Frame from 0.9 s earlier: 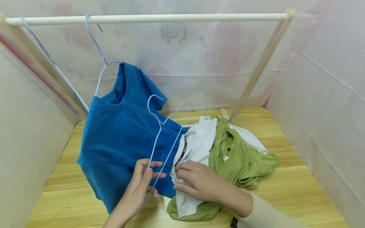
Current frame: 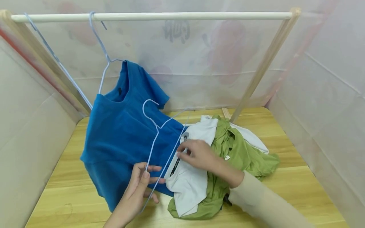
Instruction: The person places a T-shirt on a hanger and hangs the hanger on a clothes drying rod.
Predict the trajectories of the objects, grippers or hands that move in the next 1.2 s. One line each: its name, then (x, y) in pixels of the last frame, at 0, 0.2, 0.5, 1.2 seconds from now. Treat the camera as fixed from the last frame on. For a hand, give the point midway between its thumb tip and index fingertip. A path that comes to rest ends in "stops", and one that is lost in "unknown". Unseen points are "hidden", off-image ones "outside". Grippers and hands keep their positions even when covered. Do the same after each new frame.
white sleeveless shirt: (191, 174) (190, 170) (190, 170) (188, 166)
right hand: (179, 155) (187, 136) (189, 137) (180, 126)

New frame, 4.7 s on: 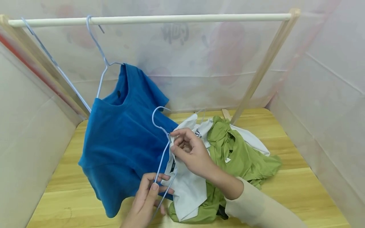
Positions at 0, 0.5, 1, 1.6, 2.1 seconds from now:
light blue wire hanger: (168, 143) (170, 143) (174, 143) (182, 145) hidden
white sleeveless shirt: (189, 177) (190, 167) (189, 178) (191, 180) hidden
left hand: (161, 182) (161, 186) (167, 185) (177, 185) unknown
right hand: (173, 142) (190, 123) (180, 136) (185, 137) unknown

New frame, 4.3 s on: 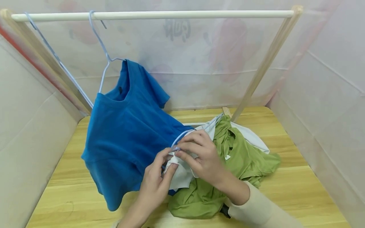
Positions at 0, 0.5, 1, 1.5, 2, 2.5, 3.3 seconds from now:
light blue wire hanger: (176, 147) (170, 152) (162, 157) (162, 157) (169, 157) (180, 144) hidden
white sleeveless shirt: (184, 171) (183, 162) (182, 158) (183, 157) (181, 166) (181, 162) hidden
left hand: (177, 158) (170, 164) (161, 169) (160, 169) (167, 171) (160, 174) unknown
right hand: (178, 152) (196, 136) (212, 125) (219, 116) (186, 149) (198, 138) unknown

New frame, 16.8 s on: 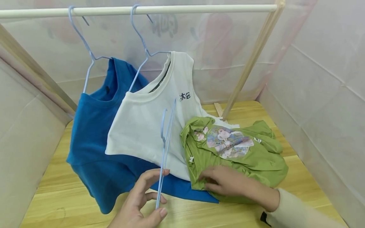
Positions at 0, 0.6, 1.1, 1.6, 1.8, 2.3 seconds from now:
light blue wire hanger: (165, 149) (170, 146) (184, 151) (177, 154) (173, 159) (176, 158)
green T-shirt: (234, 158) (227, 163) stops
left hand: (167, 187) (167, 183) (166, 182) (156, 190) (153, 193) (153, 194)
right hand: (203, 185) (194, 133) (193, 124) (197, 122) stops

